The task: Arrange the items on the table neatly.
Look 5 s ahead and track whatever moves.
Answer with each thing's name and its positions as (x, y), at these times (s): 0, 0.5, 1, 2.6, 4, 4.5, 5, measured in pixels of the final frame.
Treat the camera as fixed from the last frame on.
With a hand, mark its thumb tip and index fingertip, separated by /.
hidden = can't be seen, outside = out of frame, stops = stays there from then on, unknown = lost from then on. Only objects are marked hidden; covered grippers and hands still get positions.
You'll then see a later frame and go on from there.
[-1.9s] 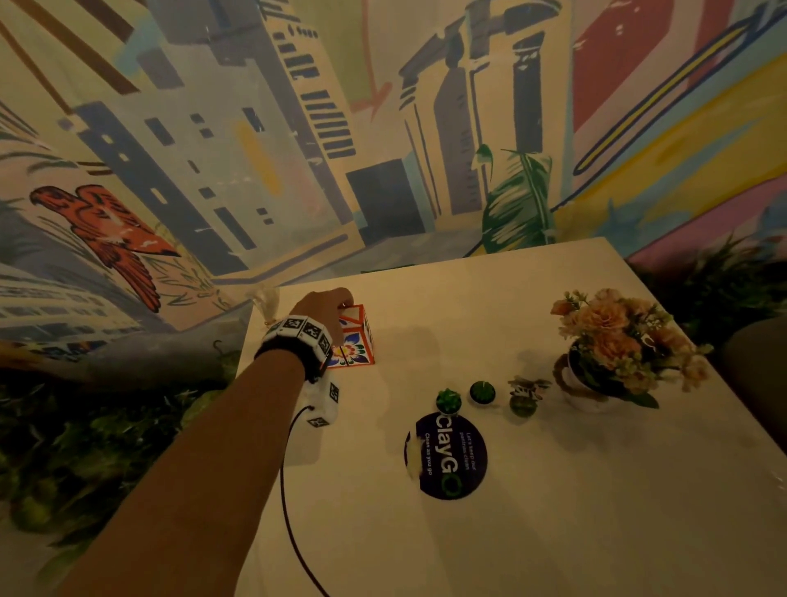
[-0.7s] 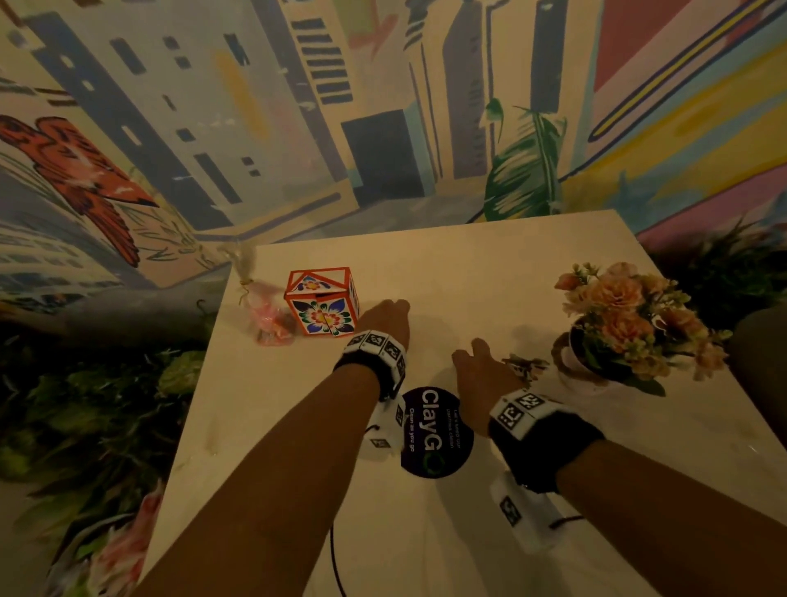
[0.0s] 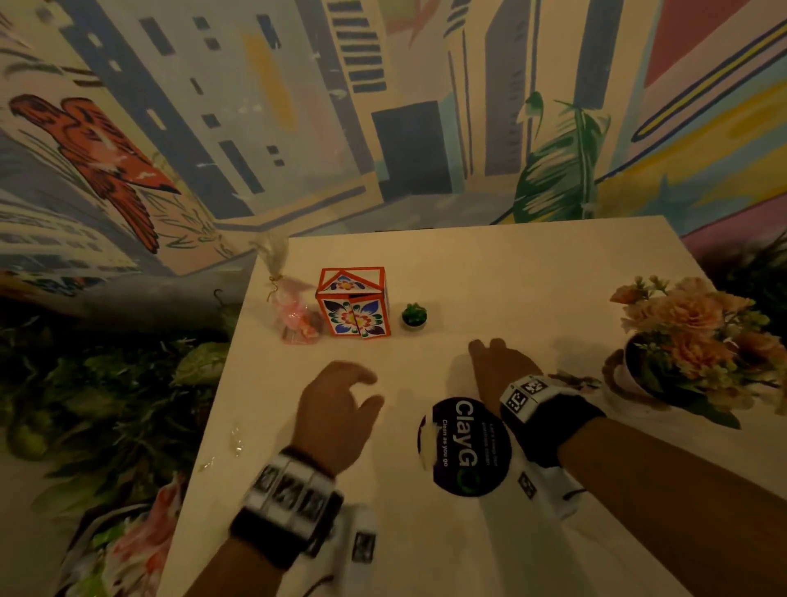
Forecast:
tiny potted plant with brownish leaves: (575, 383) (575, 383) (575, 383) hidden (486, 300) stops
left hand: (376, 406)/(373, 387) (314, 507)/(307, 491) (437, 432)/(431, 414) unknown
right hand: (471, 368)/(471, 341) (440, 320)/(438, 308) (517, 523)/(515, 516) unknown

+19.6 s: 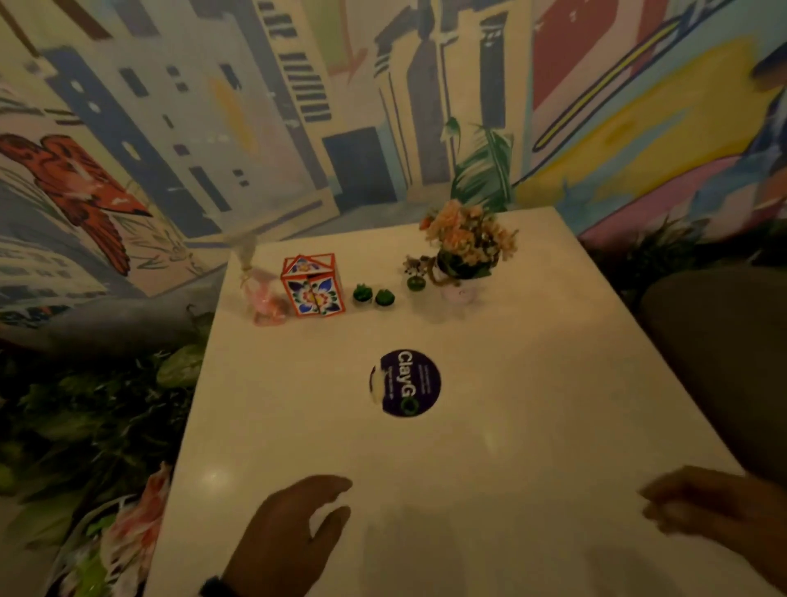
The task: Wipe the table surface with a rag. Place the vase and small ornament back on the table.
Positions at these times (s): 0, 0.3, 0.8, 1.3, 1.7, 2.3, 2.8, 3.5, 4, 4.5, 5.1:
small green potted succulent: (385, 298) (385, 298) (385, 298) (385, 298) (385, 298) (385, 298) (385, 298) (385, 298) (391, 296) (394, 309) (425, 363)
tiny potted plant with brownish leaves: (416, 276) (416, 276) (416, 276) (416, 276) (416, 276) (416, 276) (416, 276) (416, 276) (418, 273) (423, 281) (458, 351)
vase of peach flowers: (466, 250) (466, 250) (468, 246) (494, 268) (516, 302) (531, 314) (540, 313) stops

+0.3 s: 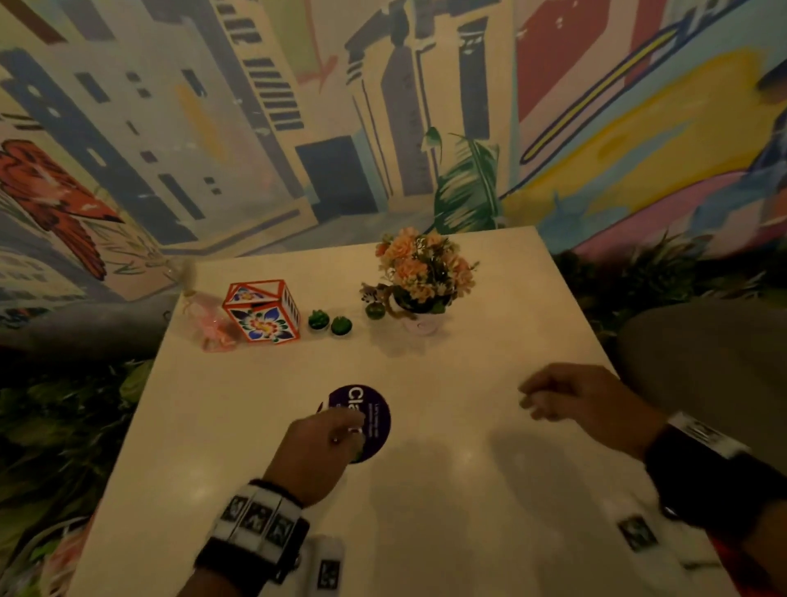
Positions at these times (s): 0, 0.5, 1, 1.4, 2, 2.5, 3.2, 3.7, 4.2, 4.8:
small green potted succulent: (342, 326) (342, 326) (342, 326) (342, 326) (342, 326) (342, 326) (342, 326) (347, 325) (350, 338) (374, 403)
tiny potted plant with brownish leaves: (374, 303) (374, 303) (374, 303) (374, 303) (374, 303) (374, 303) (374, 303) (376, 301) (379, 311) (405, 394)
vase of peach flowers: (423, 279) (425, 277) (448, 305) (465, 347) (480, 363) (489, 362) (485, 356) stops
left hand: (359, 436)/(365, 419) (415, 332)/(393, 310) (427, 351)/(410, 334) (433, 394)/(423, 371) (441, 411)/(432, 386) (447, 411)/(437, 386) (334, 339)/(332, 332) (338, 330)/(348, 302) (342, 344)/(353, 326) (374, 404)/(379, 372)
right hand: (536, 398)/(525, 393) (462, 312)/(457, 288) (464, 350)/(466, 322) (481, 398)/(480, 355) (486, 415)/(490, 370) (511, 415)/(508, 375) (377, 385)/(377, 361) (361, 316)/(388, 288) (370, 325)/(375, 316) (395, 404)/(405, 394)

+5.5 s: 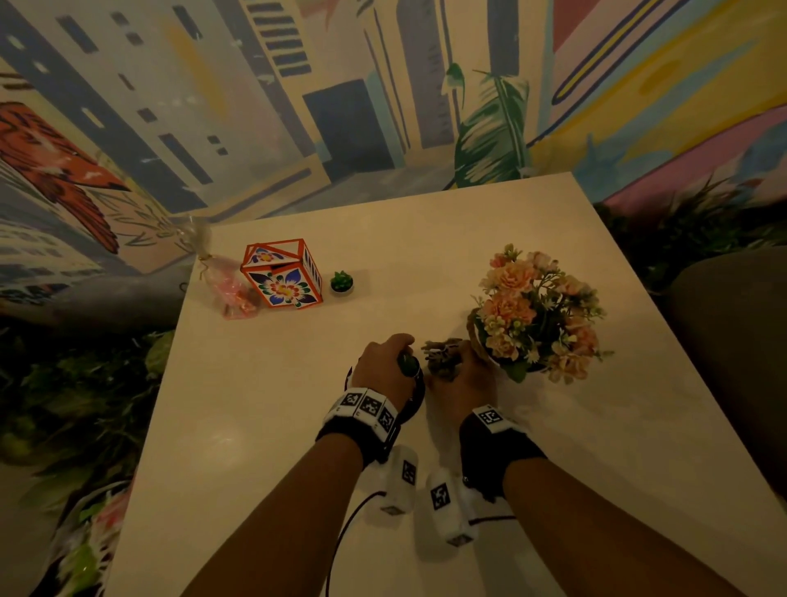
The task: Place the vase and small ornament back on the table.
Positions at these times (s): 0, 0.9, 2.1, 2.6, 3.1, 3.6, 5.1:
red-edged floral patterned box: (282, 276) (282, 276) (282, 276) (281, 275) (290, 334) (297, 349) (275, 351)
left hand: (413, 374)/(412, 338) (347, 301)/(354, 274) (288, 334)/(282, 313) (275, 316)/(263, 276) (282, 347)/(264, 322) (295, 366)/(276, 330) (230, 284)/(212, 272)
right hand: (423, 370)/(435, 356) (478, 518)/(478, 511) (431, 458)/(428, 451) (298, 304)/(311, 258) (328, 364)/(319, 323) (327, 370)/(310, 308) (334, 340)/(324, 330)

